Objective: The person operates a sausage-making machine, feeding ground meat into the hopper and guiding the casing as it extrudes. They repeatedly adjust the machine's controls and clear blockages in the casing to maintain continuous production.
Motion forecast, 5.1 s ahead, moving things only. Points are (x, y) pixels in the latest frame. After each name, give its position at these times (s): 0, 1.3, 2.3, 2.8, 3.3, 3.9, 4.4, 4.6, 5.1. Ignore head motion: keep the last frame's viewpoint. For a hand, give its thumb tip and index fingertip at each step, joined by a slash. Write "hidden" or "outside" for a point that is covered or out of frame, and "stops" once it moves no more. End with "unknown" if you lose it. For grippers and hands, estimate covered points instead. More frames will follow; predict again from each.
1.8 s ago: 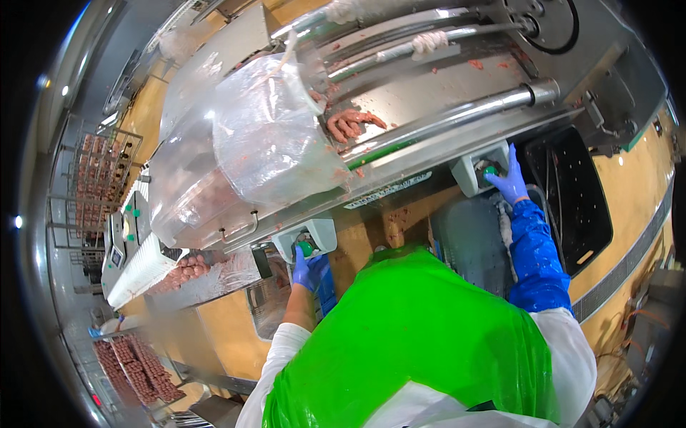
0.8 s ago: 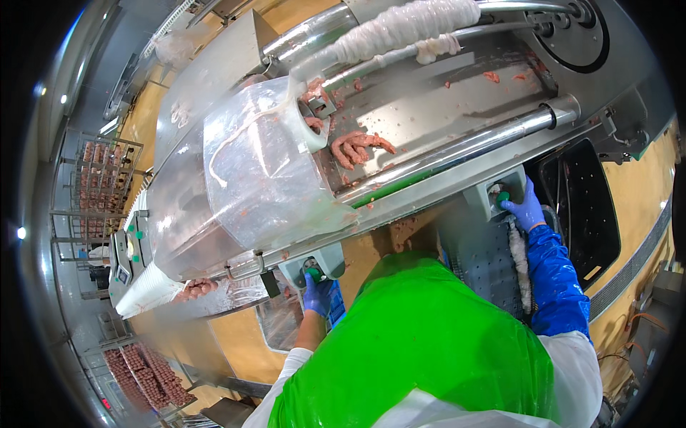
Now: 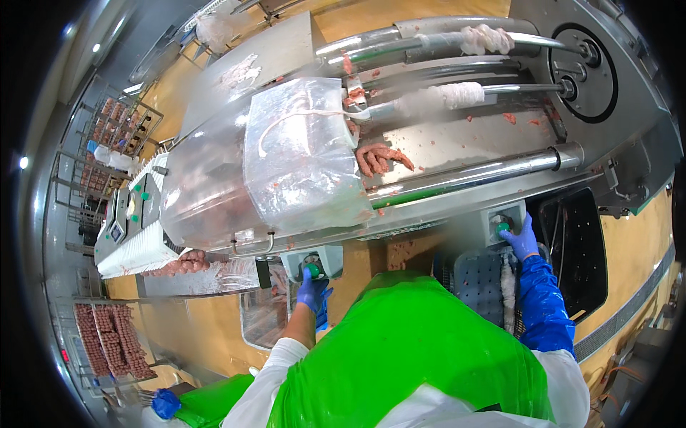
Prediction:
long string of linked sausages: hidden hidden hidden hidden (227, 191) (231, 220) (205, 275) (215, 292) (215, 283)
left hand: (305, 268)/(320, 273) (277, 285)/(286, 285) (255, 274)/(262, 276) (253, 270)/(260, 267) (230, 202)/(222, 198) (239, 230)/(242, 228) (195, 285)/(202, 280) (201, 277)/(206, 272) (199, 266)/(201, 264)
right hand: (503, 234)/(521, 209) (377, 266)/(398, 240) (348, 260)/(371, 235) (349, 260)/(375, 234) (346, 264)/(366, 241) (245, 281)/(242, 272) (253, 301)/(251, 294) (260, 297)/(261, 291) (273, 294)/(277, 292)

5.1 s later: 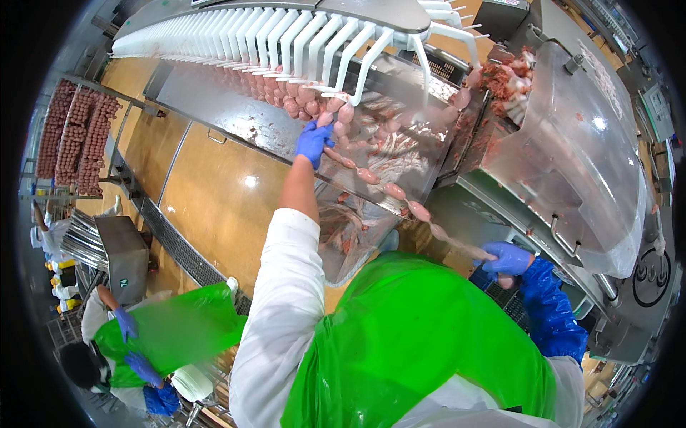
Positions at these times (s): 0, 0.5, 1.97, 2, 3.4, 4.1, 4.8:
long string of linked sausages: (367, 175) (441, 232) (343, 188) (344, 187) (259, 160) (316, 129) (292, 112)
left hand: (331, 125)/(328, 122) (424, 235)/(426, 225) (349, 202)/(348, 203) (348, 199)/(348, 202) (238, 155)/(255, 140) (314, 118)/(303, 129) (307, 123)/(306, 127)
right hand: (482, 266)/(477, 261) (455, 235)/(438, 214) (403, 162)/(391, 156) (397, 165)/(387, 158) (329, 111)/(328, 101) (315, 123)/(311, 127) (308, 98)/(297, 107)

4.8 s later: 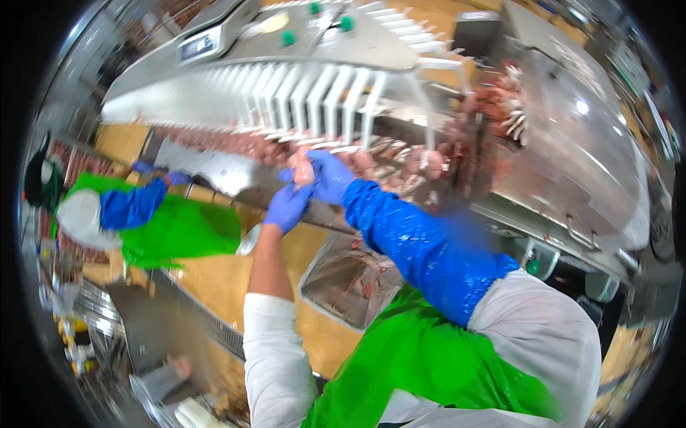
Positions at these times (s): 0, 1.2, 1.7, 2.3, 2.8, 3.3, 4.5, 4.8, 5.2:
long string of linked sausages: (302, 169) (437, 189) stops
left hand: (318, 177)/(317, 182) (414, 248)/(416, 239) (402, 268)/(399, 264) (451, 198)/(440, 192) (479, 202)/(460, 190) (497, 250)/(470, 231) (502, 267)/(499, 262) (510, 273)/(505, 251) (519, 274)/(501, 248)
right hand: (315, 152)/(306, 162) (625, 226)/(625, 218) (625, 209)/(626, 204) (629, 223)/(628, 220) (599, 278)/(602, 270) (606, 280)/(608, 274) (586, 298)/(594, 298) stops

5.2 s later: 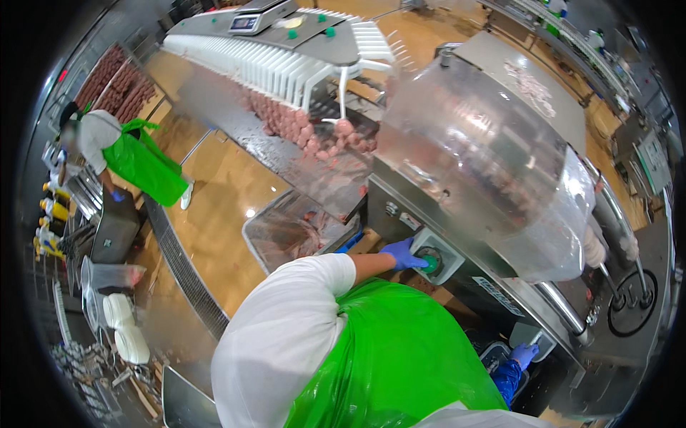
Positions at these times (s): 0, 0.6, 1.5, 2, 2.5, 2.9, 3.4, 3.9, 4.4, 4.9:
long string of linked sausages: (305, 131) (305, 131) (308, 121) (352, 124) (359, 157) stops
left hand: (425, 265)/(417, 241) (428, 266)/(418, 240) (325, 121)/(324, 124) (364, 142)/(362, 143) (377, 153)/(376, 151) (325, 182)/(323, 176) (321, 214)/(322, 207) (324, 227)/(321, 224) (301, 224)/(296, 223) (284, 234)/(280, 235)
right hand: (525, 344)/(536, 344) (524, 346)/(536, 345) (526, 347)/(537, 347) (514, 355)/(518, 356) (517, 346)/(530, 346) (516, 341)/(527, 339) (515, 343)/(531, 342) (541, 312)/(552, 306) (577, 244)/(574, 246) (579, 264)/(581, 258)

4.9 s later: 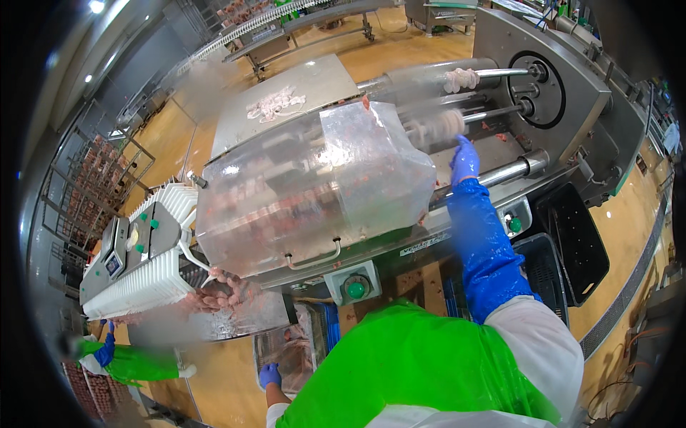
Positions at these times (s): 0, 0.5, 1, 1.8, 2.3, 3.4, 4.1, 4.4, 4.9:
long string of linked sausages: (223, 294) (223, 294) (223, 294) (223, 294) (223, 294) (223, 294) (223, 294) (223, 294) (189, 311)
small bunch of white sausage casing: (460, 80) (460, 80) (431, 82) (452, 81) (456, 84) (480, 81) (480, 81) hidden hidden
left hand: (273, 363)/(273, 365) (318, 238)/(327, 224) (417, 86)/(412, 82) (365, 92)/(364, 91) (386, 90)/(386, 85) (369, 130)/(370, 109) (304, 355)/(303, 347) (286, 399)/(285, 394) (274, 424)/(275, 421)
right hand: (458, 139)/(455, 134) (488, 81)/(487, 63) (436, 87)/(429, 65) (520, 184)/(529, 176) (508, 221)/(522, 210) (491, 234)/(499, 212) (352, 291)/(341, 292) (243, 331)/(236, 327) (196, 294)/(199, 295)

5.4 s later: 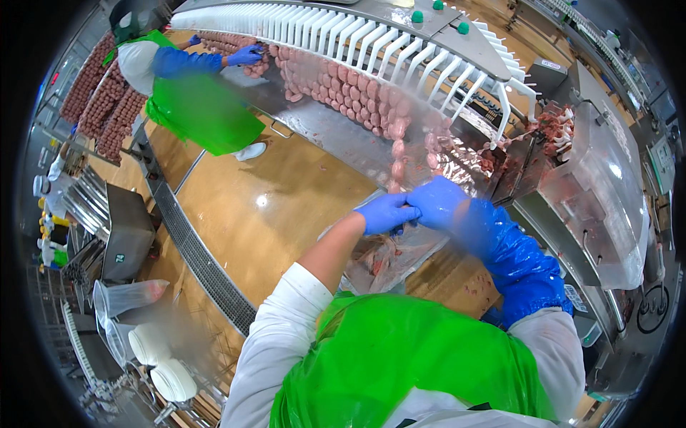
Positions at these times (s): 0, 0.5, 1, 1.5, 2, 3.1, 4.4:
long string of linked sausages: (398, 171) (380, 165) (392, 172) (365, 186) (354, 137) (377, 131) (353, 72)
short string of sausages with loose casing: (433, 155) (436, 161) (377, 98) (377, 98) (406, 113) (385, 89) (293, 12)
left hand: (417, 217)/(418, 211) (378, 197)/(371, 205) (387, 182)/(390, 179) (336, 189)/(336, 196) (333, 128)/(323, 142) (362, 140)/(376, 132) (285, 42)/(286, 48)
right hand: (414, 216)/(412, 212) (432, 182)/(438, 182) (397, 175)/(391, 172) (380, 193)/(383, 189) (407, 141)/(411, 137) (435, 136)/(436, 141) (400, 121)/(400, 130)

